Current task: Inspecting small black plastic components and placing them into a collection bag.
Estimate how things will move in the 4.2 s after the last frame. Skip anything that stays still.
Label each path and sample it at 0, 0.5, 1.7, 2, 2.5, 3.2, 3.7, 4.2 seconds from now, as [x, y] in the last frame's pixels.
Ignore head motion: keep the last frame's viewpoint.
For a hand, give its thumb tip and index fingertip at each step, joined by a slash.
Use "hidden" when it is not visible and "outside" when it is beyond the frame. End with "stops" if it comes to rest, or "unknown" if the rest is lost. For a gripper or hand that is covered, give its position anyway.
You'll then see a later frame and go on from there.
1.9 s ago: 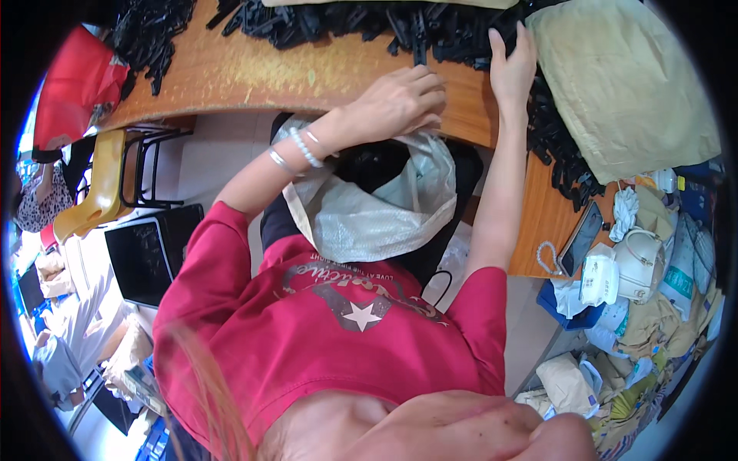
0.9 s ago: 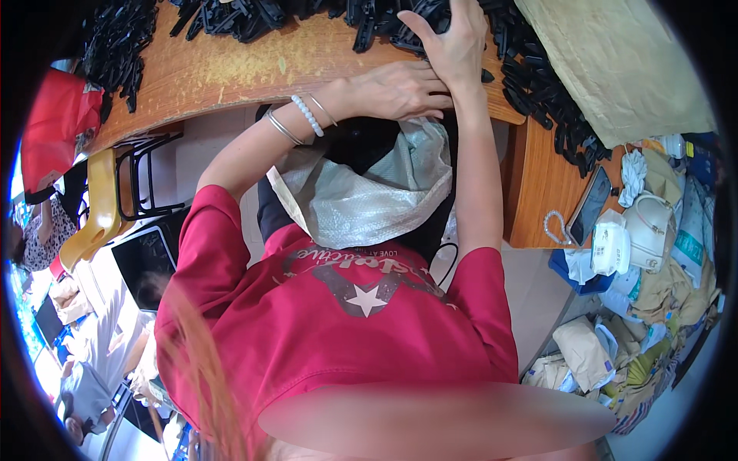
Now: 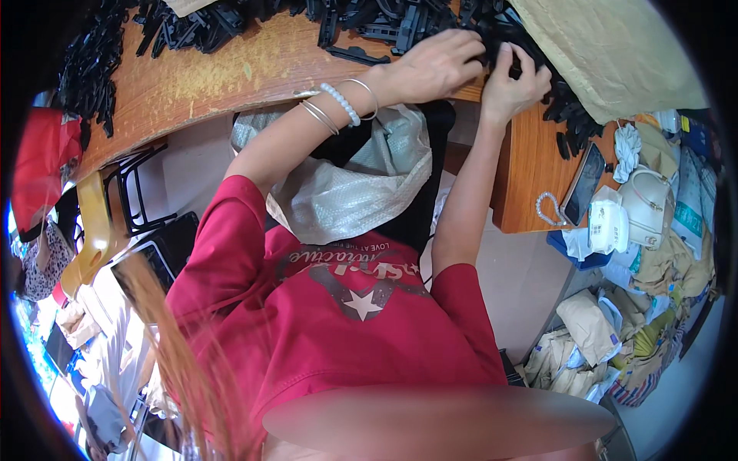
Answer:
large yellowish woven sack: [607, 52] [618, 43] [615, 43] [619, 49] [646, 45] [619, 46] [600, 48] hidden
left hand: [468, 80]/[476, 69] outside outside outside unknown
right hand: [503, 47]/[511, 47] [463, 45]/[524, 43] [486, 15]/[497, 6] [505, 46]/[509, 31] [591, 93]/[614, 112] unknown

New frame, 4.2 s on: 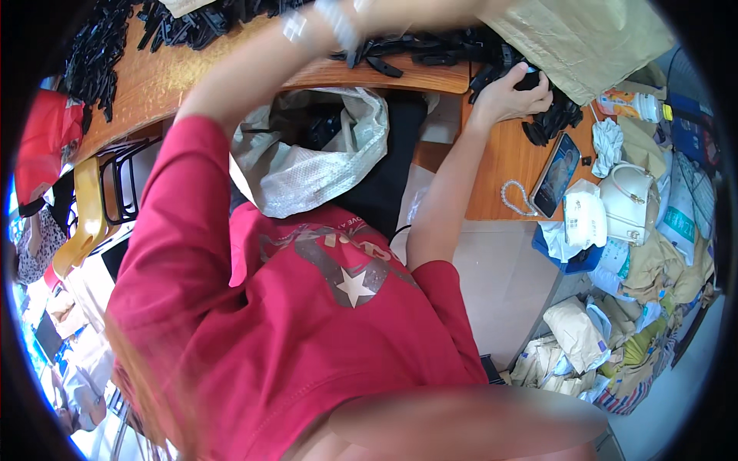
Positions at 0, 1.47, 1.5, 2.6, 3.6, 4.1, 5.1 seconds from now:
curved black plastic piece: [527, 80] [367, 103] [367, 103] hidden hidden hidden hidden
curved black plastic piece: hidden hidden hidden [400, 64] [354, 100] [340, 114] hidden
long black plastic piece: hidden [321, 49] [321, 49] [332, 50] [331, 91] [333, 109] hidden
right hand: [526, 69]/[543, 77] [381, 111]/[384, 94] [379, 111]/[382, 94] [395, 69]/[404, 57] [355, 108]/[357, 96] [354, 111]/[355, 93] [380, 81]/[382, 68]

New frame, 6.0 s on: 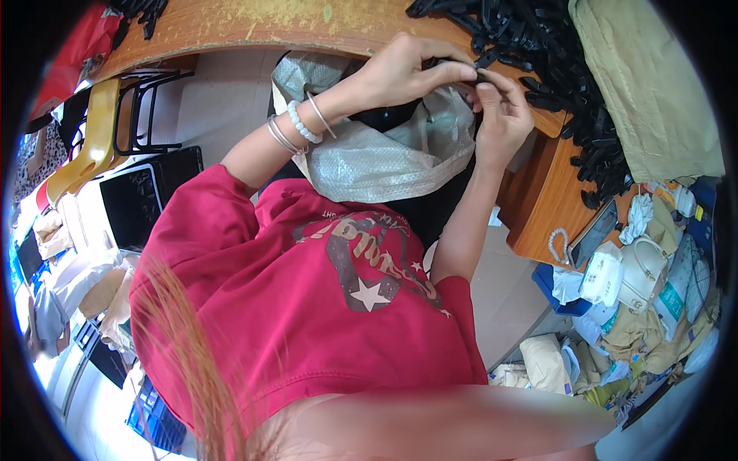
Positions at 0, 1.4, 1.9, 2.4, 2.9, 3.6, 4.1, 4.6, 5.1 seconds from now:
curved black plastic piece: hidden [463, 90] [447, 102] hidden hidden hidden hidden hidden hidden
long black plastic piece: hidden [461, 76] [436, 95] hidden hidden hidden hidden hidden hidden
curved black plastic piece: hidden hidden hidden hidden [473, 66] [476, 92] hidden hidden hidden
long black plastic piece: hidden hidden hidden hidden [448, 19] [464, 81] hidden hidden hidden
curved black plastic piece: hidden hidden hidden hidden hidden hidden [531, 99] [472, 86] [468, 95]
long black plastic piece: hidden hidden hidden hidden hidden hidden [460, 15] [478, 72] [470, 82]
left hand: [469, 75]/[469, 67] [448, 102]/[469, 66] [433, 116]/[444, 87] [462, 9]/[455, 1] [438, 20]/[438, 10] [464, 103]/[470, 74] [466, 22]/[465, 17] [468, 78]/[468, 65] [447, 95]/[470, 69]
right hand: [475, 80]/[485, 70] [467, 103]/[477, 86] [458, 105]/[468, 91] [501, 72]/[517, 63] [477, 79]/[487, 67] [477, 93]/[497, 80] [525, 105]/[543, 98] [478, 94]/[484, 79] [481, 93]/[502, 75]

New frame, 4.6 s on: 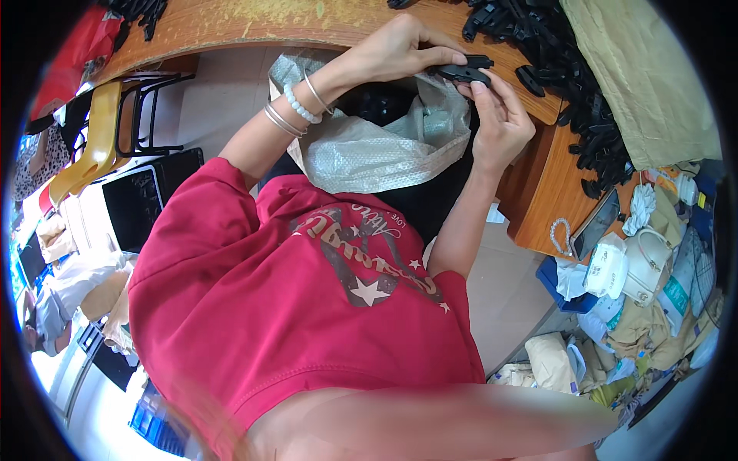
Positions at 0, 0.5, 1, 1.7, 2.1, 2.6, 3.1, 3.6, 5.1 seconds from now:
curved black plastic piece: [529, 81] [529, 81] [530, 80] [512, 62] [485, 84] [496, 95] hidden hidden hidden
long black plastic piece: hidden hidden hidden [478, 32] [485, 64] [494, 83] [456, 56] hidden hidden
curved black plastic piece: hidden hidden hidden hidden hidden hidden [561, 139] [554, 136] [444, 97]
long black plastic piece: hidden hidden hidden hidden hidden hidden hidden [502, 33] [430, 87]
left hand: [460, 67]/[460, 55] [439, 85]/[461, 58] [440, 73]/[440, 59] [472, 42]/[466, 36] [478, 59]/[484, 57] [485, 103]/[498, 78] [475, 31]/[471, 42] [503, 25]/[512, 20] [425, 113]/[430, 80]
right hand: [471, 83]/[476, 68] [473, 80]/[493, 61] [521, 81]/[530, 77] [506, 71]/[516, 64] [493, 93]/[498, 76] [503, 97]/[524, 83] [549, 125]/[565, 124] [552, 144]/[564, 141] [468, 101]/[476, 90]

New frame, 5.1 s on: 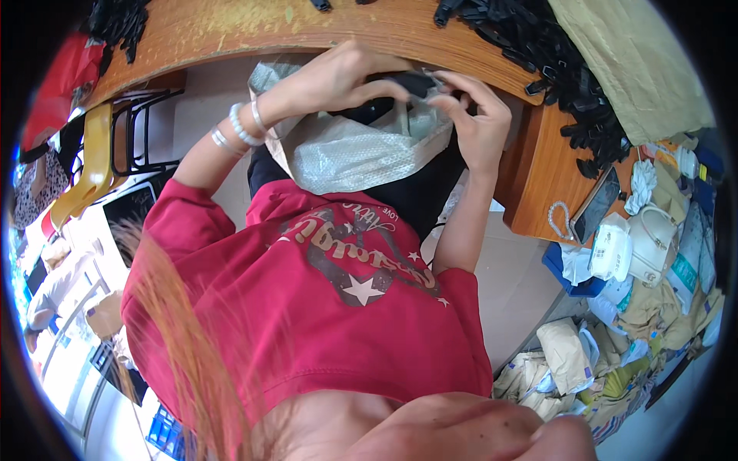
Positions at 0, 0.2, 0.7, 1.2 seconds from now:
curved black plastic piece: [536, 88] [540, 90] [538, 86] [485, 75]
long black plastic piece: hidden hidden [495, 18] [469, 53]
left hand: [406, 106]/[409, 72] [400, 92]/[398, 71] [496, 15]/[504, 6] [475, 82]/[463, 60]
right hand: [450, 90]/[458, 78] [532, 83]/[540, 85] [528, 86]/[542, 80] [487, 81]/[494, 65]

